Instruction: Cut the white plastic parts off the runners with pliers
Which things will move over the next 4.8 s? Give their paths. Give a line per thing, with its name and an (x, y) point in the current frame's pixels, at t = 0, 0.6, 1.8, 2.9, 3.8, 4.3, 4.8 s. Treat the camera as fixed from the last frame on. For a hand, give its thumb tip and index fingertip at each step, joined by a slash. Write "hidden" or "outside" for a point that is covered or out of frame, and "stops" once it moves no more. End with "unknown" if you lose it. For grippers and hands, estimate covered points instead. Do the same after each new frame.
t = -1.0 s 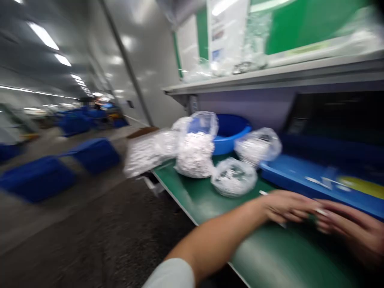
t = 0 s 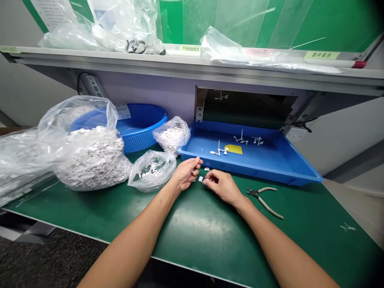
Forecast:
small white plastic part: (205, 181) (215, 171) (215, 169) (214, 171) (215, 167) (212, 172) (213, 171)
left hand: (202, 158)/(201, 163) (215, 170)/(213, 171) (216, 168)/(214, 172) (217, 170)/(214, 177) (217, 169)/(213, 172) (215, 170)/(211, 176) (215, 170)/(211, 174)
right hand: (206, 182)/(206, 181) (215, 168)/(211, 167) (217, 169)/(213, 167) (219, 173)/(212, 171) (217, 169)/(214, 167) (215, 174)/(213, 172) (219, 170)/(215, 170)

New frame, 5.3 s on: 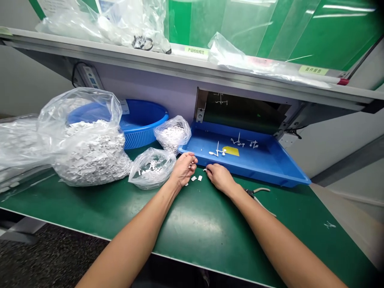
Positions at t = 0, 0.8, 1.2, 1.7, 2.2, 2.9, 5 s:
small white plastic part: (205, 170) (213, 171) (216, 169) (216, 171) (215, 173) (213, 181) hidden
left hand: (197, 158)/(194, 157) (217, 171)/(212, 178) (219, 170)/(217, 175) (219, 170)/(214, 178) (218, 171)/(214, 178) (214, 178)/(213, 184) unknown
right hand: (208, 172)/(207, 173) (217, 172)/(212, 170) (219, 169)/(214, 167) (217, 170)/(214, 169) (217, 171)/(213, 171) (213, 179)/(211, 176) unknown

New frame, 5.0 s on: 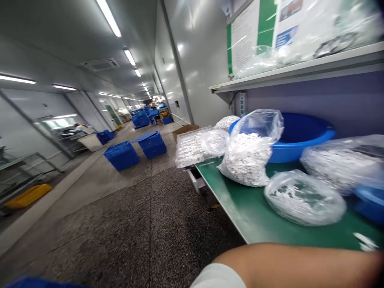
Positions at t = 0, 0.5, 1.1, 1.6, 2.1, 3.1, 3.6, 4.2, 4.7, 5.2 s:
handful of white plastic parts: hidden outside (345, 274) (350, 275) (353, 277) (314, 263) hidden hidden hidden hidden

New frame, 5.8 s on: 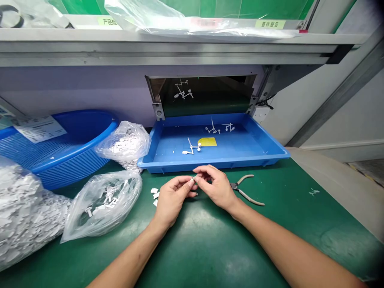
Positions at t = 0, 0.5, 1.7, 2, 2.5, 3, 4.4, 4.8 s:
left hand: (195, 181)/(194, 180) (196, 182)/(193, 179) (196, 181)/(196, 182) (196, 179)/(193, 175) (195, 179)/(195, 181) (194, 183)/(194, 186) (181, 181)/(182, 180) (182, 182)/(183, 186)
right hand: (198, 180)/(194, 176) (196, 179)/(195, 178) (198, 179)/(194, 177) (195, 179)/(193, 178) (194, 181)/(193, 177) (196, 185)/(191, 179) (183, 178)/(184, 178) (184, 182)/(182, 178)

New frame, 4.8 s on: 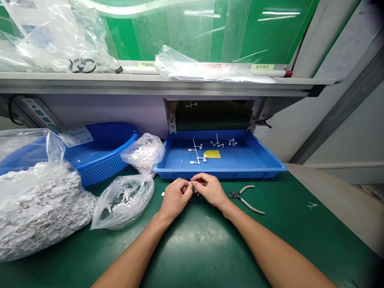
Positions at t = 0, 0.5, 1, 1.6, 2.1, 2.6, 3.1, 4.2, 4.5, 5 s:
small white plastic part: (192, 185) (193, 184) (193, 187) (193, 180) (193, 181) (194, 182) (148, 174) hidden hidden hidden
left hand: (192, 185)/(192, 189) (194, 186)/(192, 193) (196, 189)/(191, 195) (195, 183)/(192, 182) (193, 179)/(192, 181) (195, 180)/(194, 185) (150, 168)/(149, 169) (183, 179)/(185, 186) (185, 177)/(184, 180) (190, 179)/(188, 184)
right hand: (193, 185)/(192, 182) (194, 185)/(192, 184) (197, 189)/(192, 189) (194, 180)/(193, 181) (195, 181)/(194, 178) (194, 183)/(192, 180) (176, 197)/(173, 194) (187, 182)/(185, 181) (189, 178)/(187, 175) (192, 179)/(189, 178)

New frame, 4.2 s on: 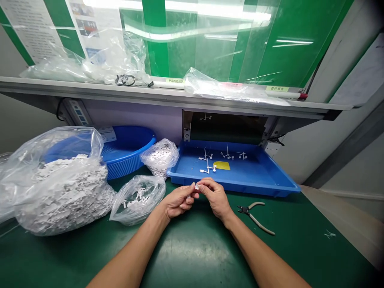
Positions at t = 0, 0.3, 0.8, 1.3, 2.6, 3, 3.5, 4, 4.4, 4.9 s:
small white plastic part: (197, 186) (200, 184) (202, 186) (201, 185) (201, 186) (200, 186) (191, 178) hidden hidden hidden
small white plastic part: hidden hidden hidden hidden hidden hidden (204, 192) (200, 184) (199, 185) (202, 187)
left hand: (196, 184)/(197, 191) (199, 182)/(196, 185) (203, 185)/(200, 190) (203, 186)/(200, 190) (202, 182)/(200, 183) (201, 183)/(200, 186) (192, 175)/(191, 179) (198, 181)/(197, 186) (200, 184)/(198, 186) (205, 189)/(202, 191)

